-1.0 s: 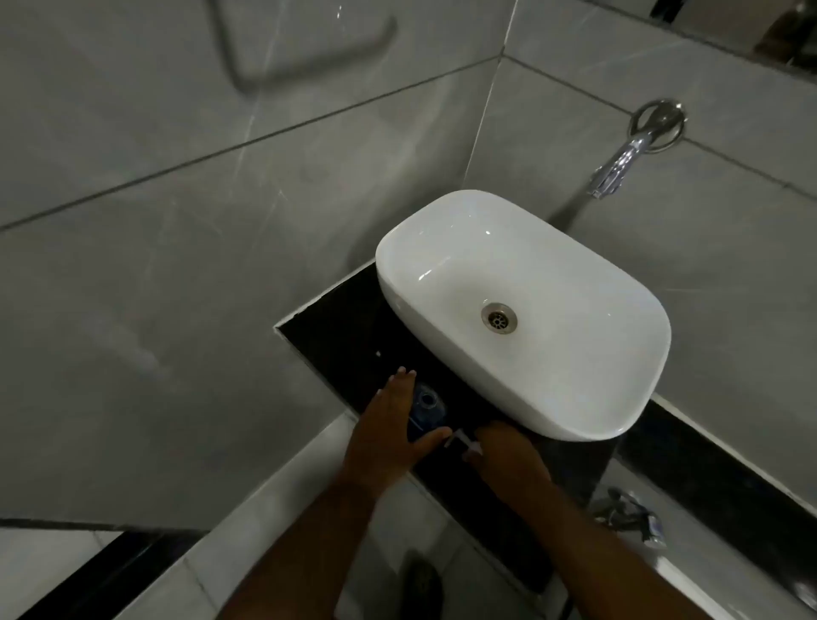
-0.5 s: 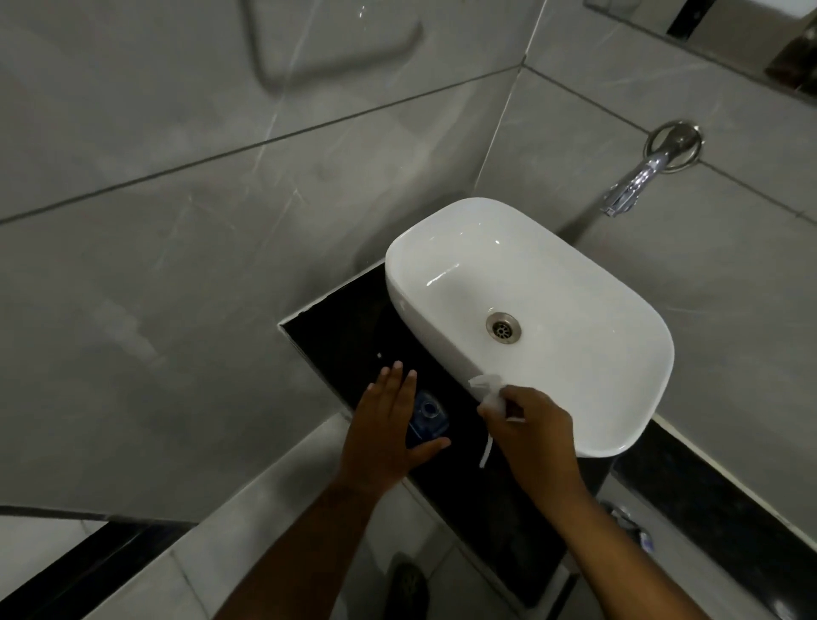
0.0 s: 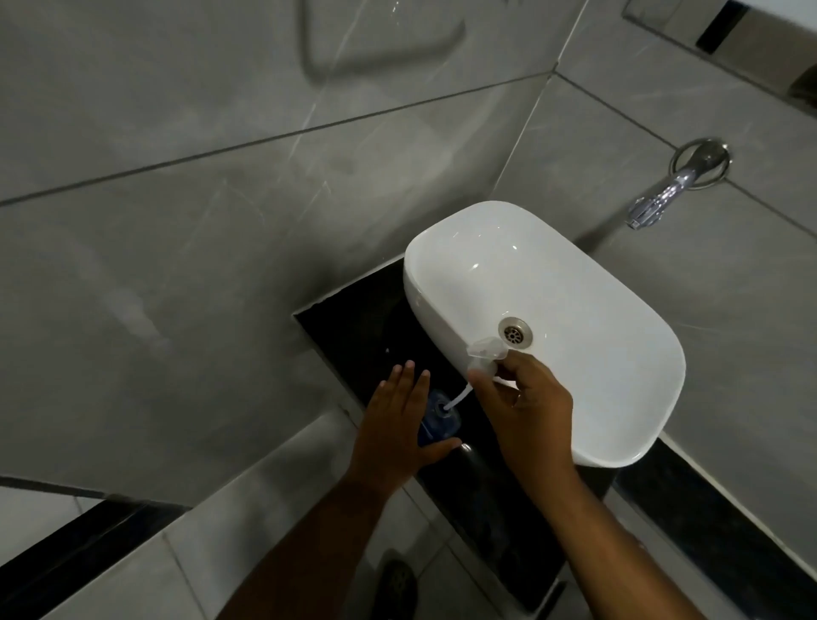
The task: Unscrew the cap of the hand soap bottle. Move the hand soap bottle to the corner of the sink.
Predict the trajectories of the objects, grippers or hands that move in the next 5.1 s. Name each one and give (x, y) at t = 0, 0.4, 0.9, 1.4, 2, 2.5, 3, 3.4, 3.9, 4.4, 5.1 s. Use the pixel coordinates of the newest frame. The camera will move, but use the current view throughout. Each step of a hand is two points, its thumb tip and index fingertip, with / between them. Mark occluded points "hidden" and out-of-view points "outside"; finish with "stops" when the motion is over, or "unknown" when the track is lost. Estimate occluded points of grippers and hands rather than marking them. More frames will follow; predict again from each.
white pump cap with tube: (484, 360) (459, 386) (448, 400) (444, 402) (445, 402) (443, 403) (447, 394) stops
right hand: (473, 371)/(482, 352) (452, 397)/(454, 387) (442, 409)/(437, 383) (435, 406)/(440, 393) (435, 416)/(437, 392) (430, 406)/(438, 398) (432, 400)/(455, 405) (439, 410)/(457, 412) (445, 410)/(455, 413) (442, 420)/(447, 411) (440, 403)/(460, 405)

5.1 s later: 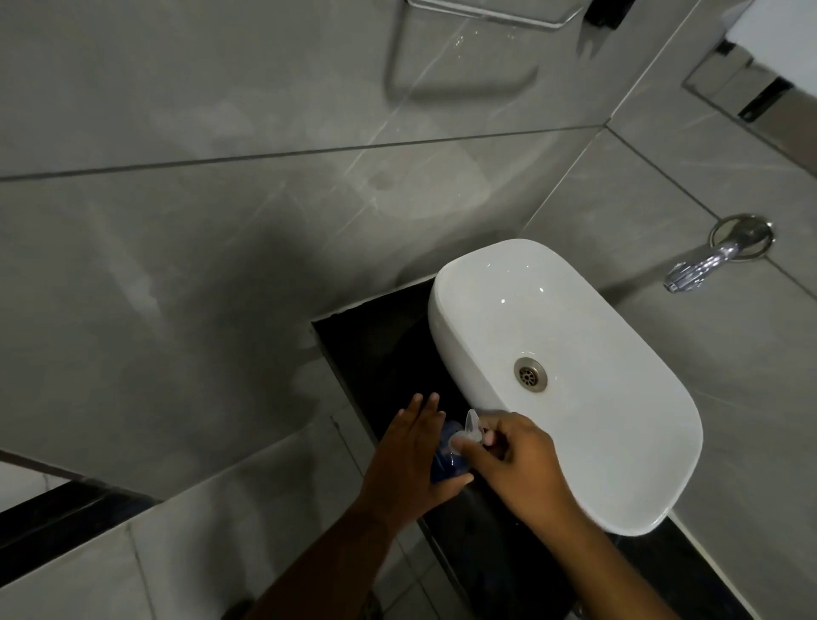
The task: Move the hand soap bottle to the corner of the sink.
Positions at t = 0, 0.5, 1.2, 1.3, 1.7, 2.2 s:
blue hand soap bottle: (449, 454) (452, 455) (446, 455) (439, 451) (397, 364) (364, 319)
white pump cap with tube: (468, 433) (465, 442) (463, 440) (459, 435) (411, 348) (373, 295)
left hand: (469, 475)/(443, 408) (471, 477)/(443, 408) (457, 500)/(423, 410) (458, 484)/(424, 414) (415, 371)/(383, 340) (389, 328)/(355, 301)
right hand: (457, 440)/(477, 446) (476, 441)/(448, 427) (445, 485)/(458, 441) (439, 479)/(452, 439) (395, 374)/(397, 368) (367, 325)/(369, 320)

